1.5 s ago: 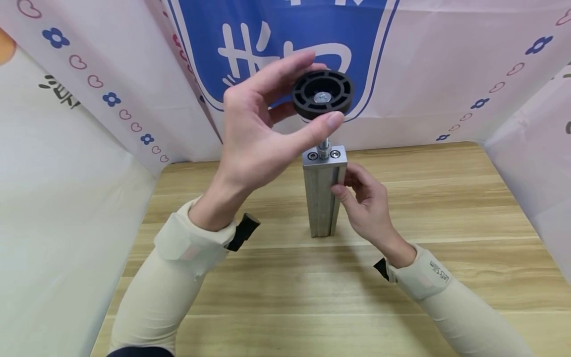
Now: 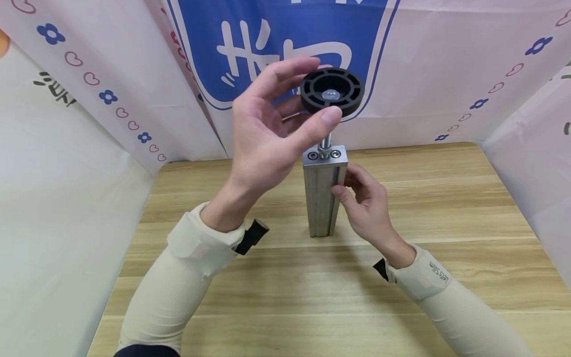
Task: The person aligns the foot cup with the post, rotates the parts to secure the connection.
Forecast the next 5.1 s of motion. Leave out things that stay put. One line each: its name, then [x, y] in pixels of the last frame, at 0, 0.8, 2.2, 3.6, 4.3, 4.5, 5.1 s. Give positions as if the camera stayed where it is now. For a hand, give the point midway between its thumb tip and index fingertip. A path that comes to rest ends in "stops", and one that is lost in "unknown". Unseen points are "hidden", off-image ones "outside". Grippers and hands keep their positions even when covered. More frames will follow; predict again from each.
left hand: [315, 93] [317, 86] [314, 81] [321, 85] [327, 88] [323, 86] [322, 87]

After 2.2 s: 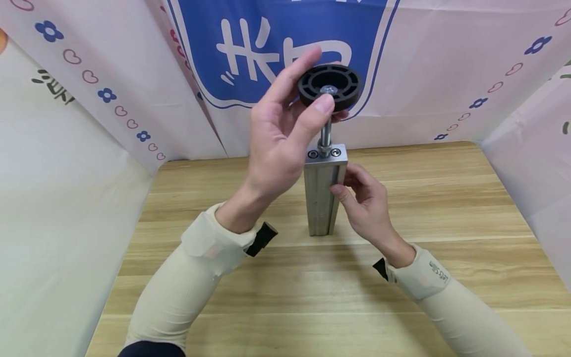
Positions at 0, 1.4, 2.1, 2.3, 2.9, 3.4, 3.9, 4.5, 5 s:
left hand: [315, 79] [321, 83] [328, 86] [324, 84] [322, 85] [326, 87] [320, 85] stops

